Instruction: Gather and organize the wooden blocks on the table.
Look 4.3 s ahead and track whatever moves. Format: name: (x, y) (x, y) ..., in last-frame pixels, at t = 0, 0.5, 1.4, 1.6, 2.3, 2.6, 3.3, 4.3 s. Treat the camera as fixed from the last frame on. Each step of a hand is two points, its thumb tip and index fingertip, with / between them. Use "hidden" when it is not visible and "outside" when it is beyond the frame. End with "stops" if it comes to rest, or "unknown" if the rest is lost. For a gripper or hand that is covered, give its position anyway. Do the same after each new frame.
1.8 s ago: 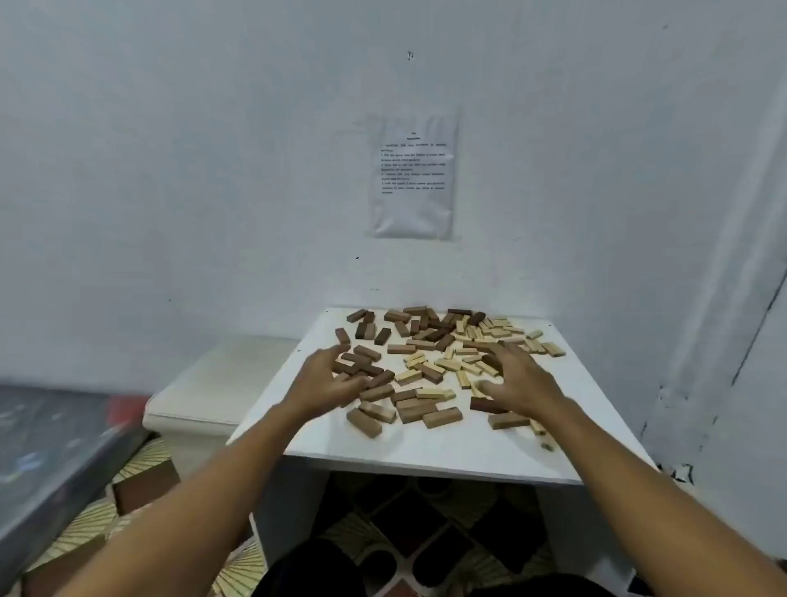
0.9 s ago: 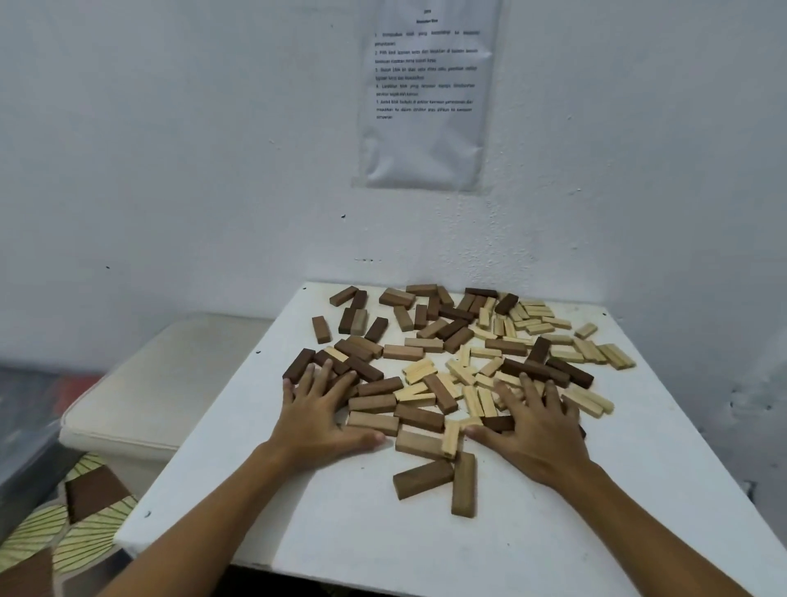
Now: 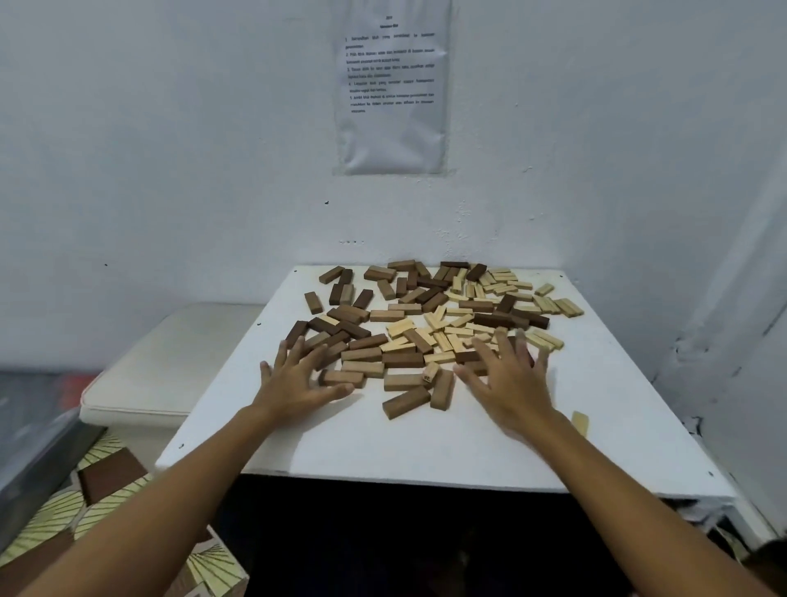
pile of wooden blocks: (424, 320) (421, 322) (424, 321) (423, 332) (427, 321) (425, 318) (426, 308) (426, 301)
left hand: (351, 385)/(332, 341) (354, 401)/(339, 348) (335, 295)/(306, 293) (372, 296)/(346, 291) (339, 325)/(321, 326) (392, 313)/(370, 309) (390, 419)/(381, 338) (390, 409)/(395, 332)
right hand: (457, 363)/(475, 336) (452, 352)/(472, 323) (544, 294)/(565, 294) (503, 285)/(518, 284) (501, 330)/(537, 315) (465, 300)/(489, 291) (478, 398)/(490, 336) (449, 417)/(431, 334)

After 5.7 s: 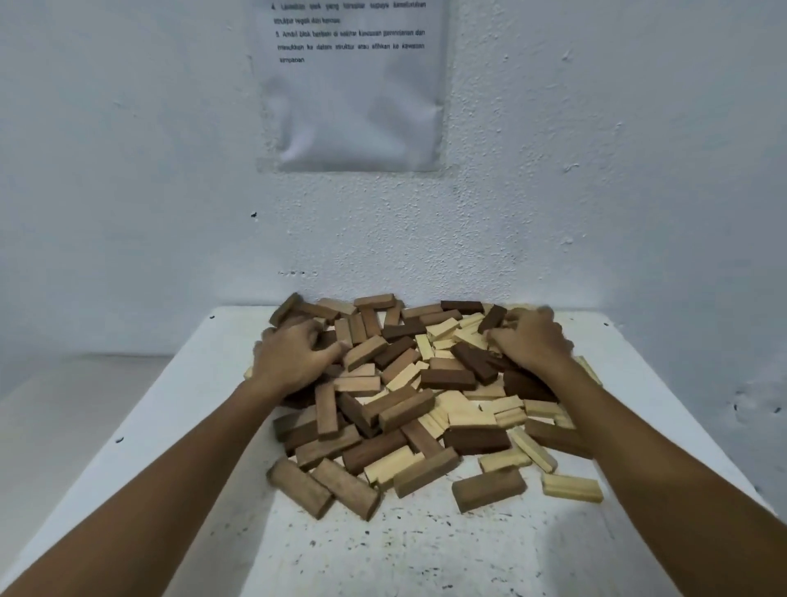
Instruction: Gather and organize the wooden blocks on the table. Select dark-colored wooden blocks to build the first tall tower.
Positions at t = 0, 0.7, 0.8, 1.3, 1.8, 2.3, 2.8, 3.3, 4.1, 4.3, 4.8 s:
pile of wooden blocks: (418, 388) (418, 390) (414, 384) (415, 368) (423, 358) (420, 354) (418, 362) (415, 361) (423, 352) stops
medium brown wooden block: hidden hidden hidden hidden hidden hidden (418, 375) (418, 375) (409, 392) (397, 426) outside
tan wooden block: hidden hidden hidden hidden hidden hidden hidden hidden (444, 404) (451, 420) outside
dark brown wooden block: hidden hidden hidden hidden hidden hidden hidden hidden (440, 384) (451, 400) outside
dark brown wooden block: hidden hidden hidden hidden hidden (490, 410) (490, 410) (486, 434) (496, 445) (499, 448) (507, 455)
left hand: (349, 341)/(324, 333) (339, 542)/(338, 396) (354, 517)/(345, 388) (386, 346)/(363, 352) (416, 435)/(396, 356) (403, 325)/(388, 300) (361, 350)/(337, 330) (373, 366)/(369, 333) (419, 408)/(418, 354) (406, 460)/(405, 390) outside
right hand: (483, 331)/(502, 321) (496, 540)/(492, 405) (475, 514)/(470, 398) (443, 352)/(464, 345) (453, 430)/(446, 359) (433, 325)/(453, 320) (482, 335)/(497, 334) (444, 342)/(428, 312) (438, 407)/(441, 377) (444, 435)/(450, 390) outside

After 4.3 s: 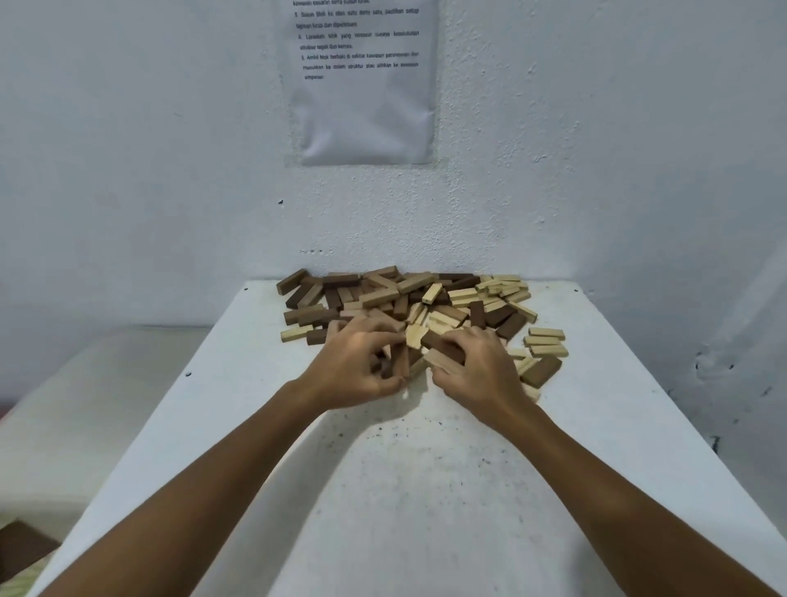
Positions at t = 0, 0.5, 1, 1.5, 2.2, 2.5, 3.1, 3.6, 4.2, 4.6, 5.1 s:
medium brown wooden block: (400, 359) (381, 510) (365, 562) (364, 550) (369, 550) (369, 548) (370, 553) (369, 561) stops
tan wooden block: (443, 362) (417, 509) (407, 547) (392, 541) (395, 551) (395, 550) (395, 553) (395, 561) stops
dark brown wooden block: (443, 346) (421, 481) (431, 533) (419, 545) (421, 547) (420, 546) (421, 547) (422, 561) stops
grey-brown wooden block: (356, 372) (356, 372) (356, 372) (356, 372) (356, 372) (356, 372) (356, 372) (356, 372) (356, 374) (353, 389) (341, 406)
reddish brown wooden block: hidden (397, 388) (397, 388) (397, 388) (397, 388) (397, 388) (397, 388) (397, 388) (391, 375) stops
small pale wooden block: hidden (383, 369) (383, 369) (383, 369) (383, 369) (383, 369) (383, 369) (383, 369) (386, 351) (368, 384) (362, 390)
left hand: (407, 378)/(405, 334) (393, 546)/(391, 478) outside/(405, 517) outside/(385, 489) outside/(392, 490) outside/(389, 496) outside/(393, 513) (381, 533)/(379, 453) (362, 400)/(365, 397) (364, 411)/(366, 405) (357, 417)/(353, 386)
right hand: (436, 366)/(441, 335) (394, 526)/(402, 496) outside/(406, 503) outside/(406, 491) outside/(388, 502) outside/(389, 498) outside/(389, 502) (403, 542)/(401, 455) (385, 388)/(399, 361) (388, 408)/(372, 376) (389, 381)/(384, 352)

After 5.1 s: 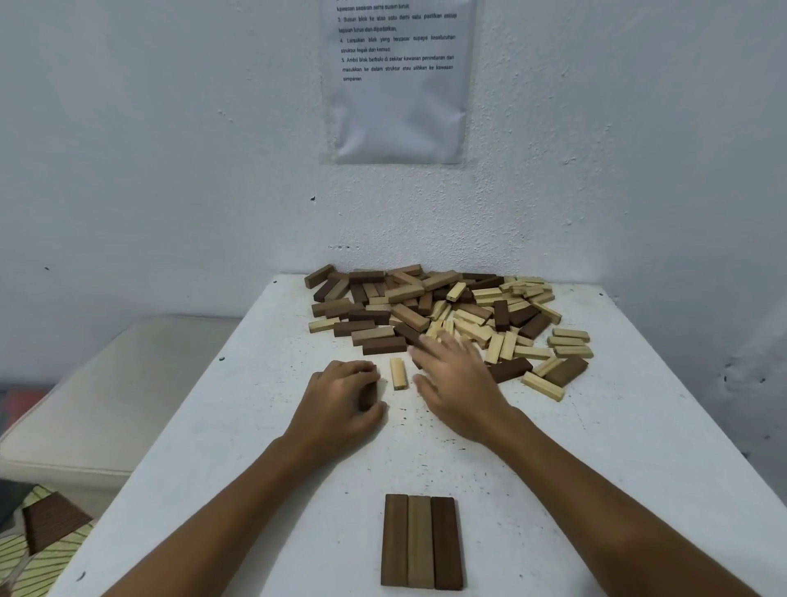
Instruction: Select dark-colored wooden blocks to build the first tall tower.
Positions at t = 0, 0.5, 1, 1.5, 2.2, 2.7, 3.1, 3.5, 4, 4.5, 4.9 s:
grey-brown wooden block: (368, 393) (357, 404) (358, 421) (363, 428) (369, 438) (373, 433) (384, 430) (389, 419) (421, 408) stops
reddish brown wooden block: (422, 361) (420, 362) (386, 414) (400, 422) (408, 424) (408, 433) (405, 434) (405, 426) (421, 424) stops
dark brown wooden block: (510, 369) (510, 369) (510, 369) (501, 374) (429, 429) (432, 431) (425, 434) (422, 434) (420, 442) stops
left hand: (385, 403)/(380, 374) (368, 417)/(371, 394) (381, 448)/(367, 406) (409, 442)/(399, 394) (379, 458)/(391, 395) (380, 456)/(392, 403) (398, 453)/(394, 399) (433, 452)/(408, 413) (412, 406)/(416, 366) (378, 376)/(384, 348) (402, 422)/(397, 371)
right hand: (416, 370)/(410, 343) (428, 355)/(423, 347) (386, 418)/(380, 410) (497, 392)/(495, 372) (442, 440)/(421, 397) (421, 457)/(405, 404) (414, 463)/(404, 399) (428, 432)/(416, 414) (447, 392)/(439, 379) (459, 374)/(456, 343) (441, 410)/(439, 357)

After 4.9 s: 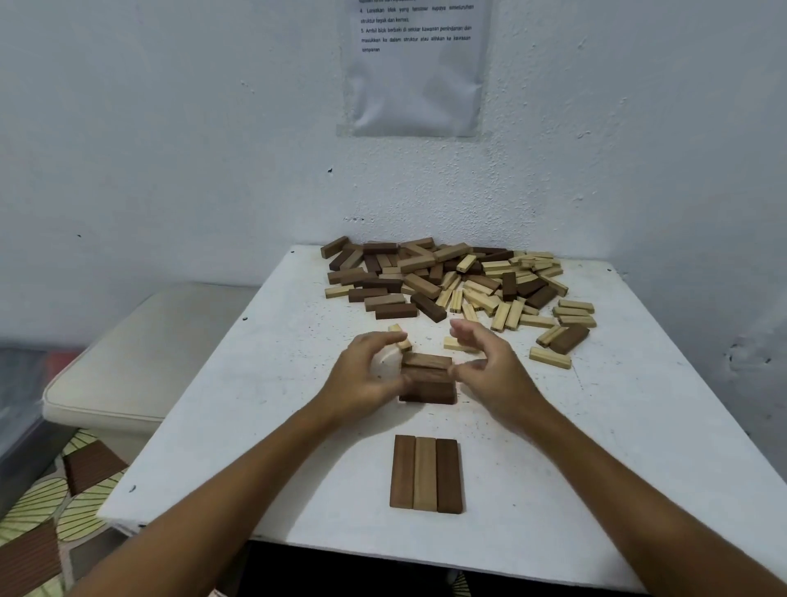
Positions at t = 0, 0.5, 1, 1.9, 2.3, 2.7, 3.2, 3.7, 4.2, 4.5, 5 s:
grey-brown wooden block: (427, 362) (428, 363) (427, 362) (427, 361) (427, 362) (428, 362) (427, 362) (431, 360) (429, 435) stops
reddish brown wooden block: (427, 375) (428, 376) (427, 375) (427, 375) (427, 375) (426, 375) (427, 376) (431, 373) (429, 453) stops
dark brown wooden block: (427, 391) (428, 391) (427, 391) (427, 392) (427, 393) (426, 391) (427, 392) (431, 388) (429, 473) stops
left hand: (411, 376)/(408, 331) (416, 395)/(413, 349) (405, 342)/(400, 317) (391, 331)/(399, 310) (406, 386)/(402, 333) (415, 405)/(414, 333) (417, 403)/(414, 334) (418, 401)/(410, 340) (414, 493)/(404, 413) (414, 497)/(402, 417) (415, 501)/(403, 419)
right hand: (448, 367)/(447, 319) (439, 407)/(444, 326) (451, 337)/(463, 308) (461, 326)/(466, 304) (447, 379)/(452, 318) (434, 412)/(444, 314) (435, 405)/(449, 315) (444, 400)/(452, 317) (443, 486)/(448, 386) (443, 492)/(449, 392) (443, 495)/(447, 396)

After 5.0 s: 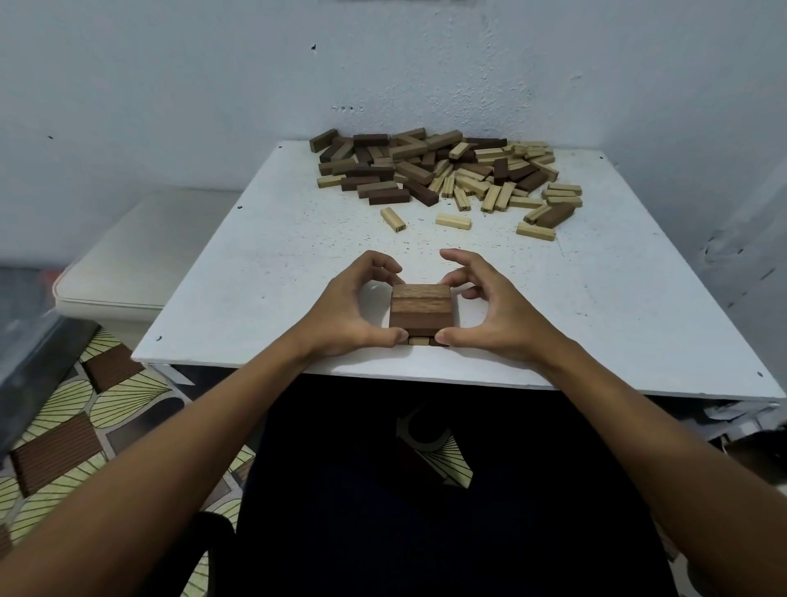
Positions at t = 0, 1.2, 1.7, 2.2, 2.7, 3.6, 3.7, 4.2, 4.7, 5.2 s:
dark reddish wooden block: (389, 197) (389, 197) (389, 197) (381, 198) (352, 228) (361, 250) (362, 249) (362, 249) (359, 248) (368, 238)
grey-brown wooden block: (378, 188) (378, 188) (378, 188) (370, 189) (362, 210) (344, 252) (345, 252) (345, 250) (345, 250) (353, 239)
dark brown wooden block: (421, 192) (421, 192) (421, 192) (415, 193) (412, 226) (379, 245) (378, 245) (377, 243) (375, 240) (384, 230)
left hand: (410, 333)/(398, 272) (402, 301)/(407, 272) (379, 199)/(386, 186) (377, 198)/(377, 205) (358, 230)/(358, 222) (360, 270)/(353, 214) (360, 270)/(354, 212) (360, 266)/(356, 210) (363, 266)/(345, 213) (371, 254)/(352, 201)
right hand: (434, 333)/(438, 252) (441, 305)/(442, 250) (435, 209)/(435, 183) (420, 194)/(420, 189) (416, 229)/(408, 215) (383, 259)/(367, 234) (379, 258)/(366, 235) (374, 263)/(363, 232) (368, 268)/(353, 198) (379, 259)/(362, 193)

